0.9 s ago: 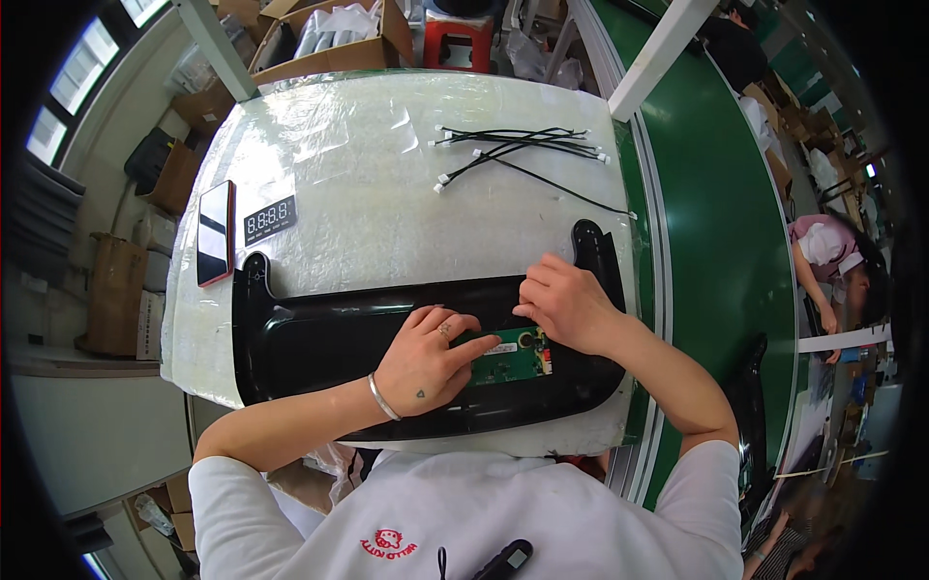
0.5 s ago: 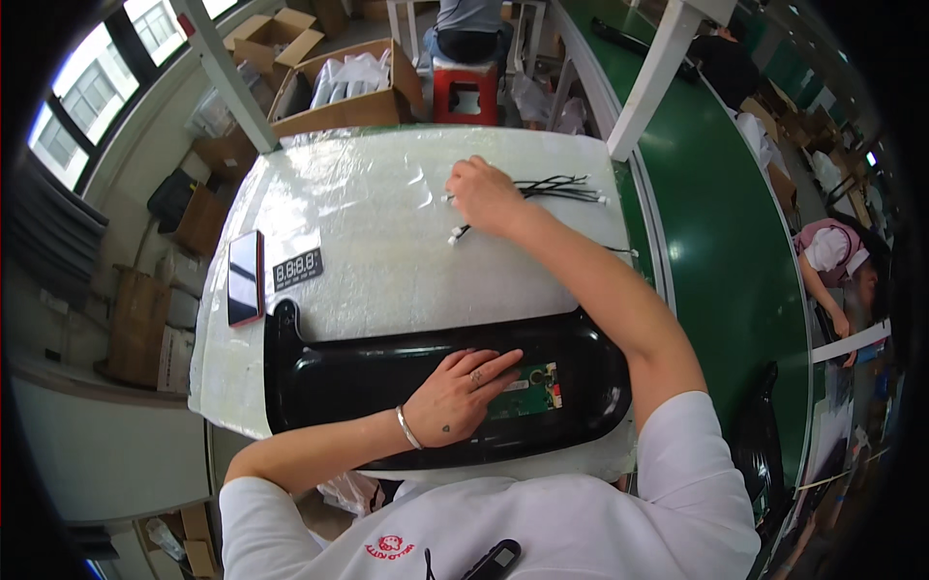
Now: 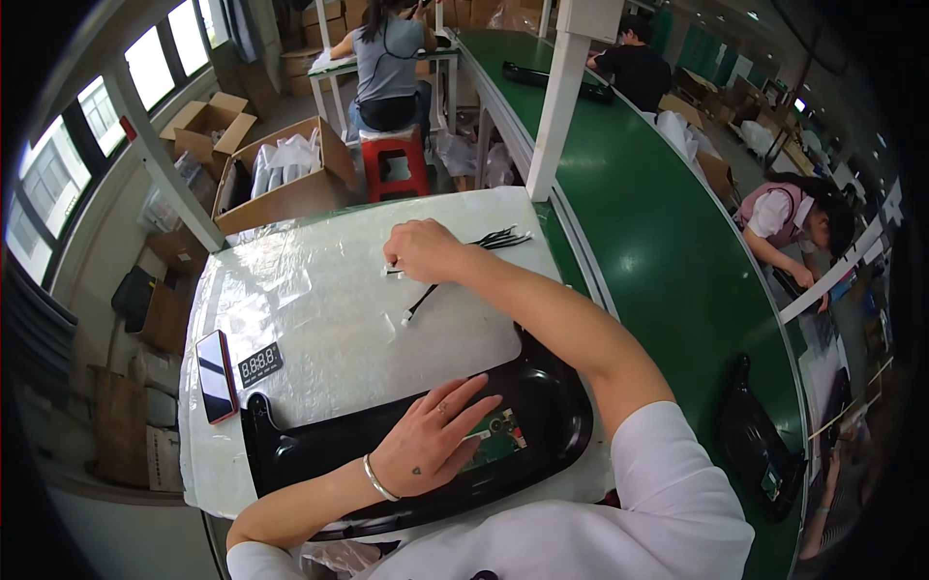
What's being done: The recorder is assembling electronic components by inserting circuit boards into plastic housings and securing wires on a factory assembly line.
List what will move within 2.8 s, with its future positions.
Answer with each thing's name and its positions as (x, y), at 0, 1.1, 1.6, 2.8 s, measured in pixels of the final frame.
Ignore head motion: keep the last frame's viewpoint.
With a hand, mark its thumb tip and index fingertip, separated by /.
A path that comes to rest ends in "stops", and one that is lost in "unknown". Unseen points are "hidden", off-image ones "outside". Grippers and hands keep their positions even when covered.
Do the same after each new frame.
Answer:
black cable with white connectors: (476, 241) (583, 388) (599, 369) (596, 381)
left hand: (467, 441)/(497, 397) (505, 410)/(506, 396) (476, 431)/(485, 398) (469, 439)/(473, 389)
right hand: (401, 262)/(396, 261) (533, 395)/(523, 388) (543, 413)/(540, 408) (528, 428)/(526, 415)

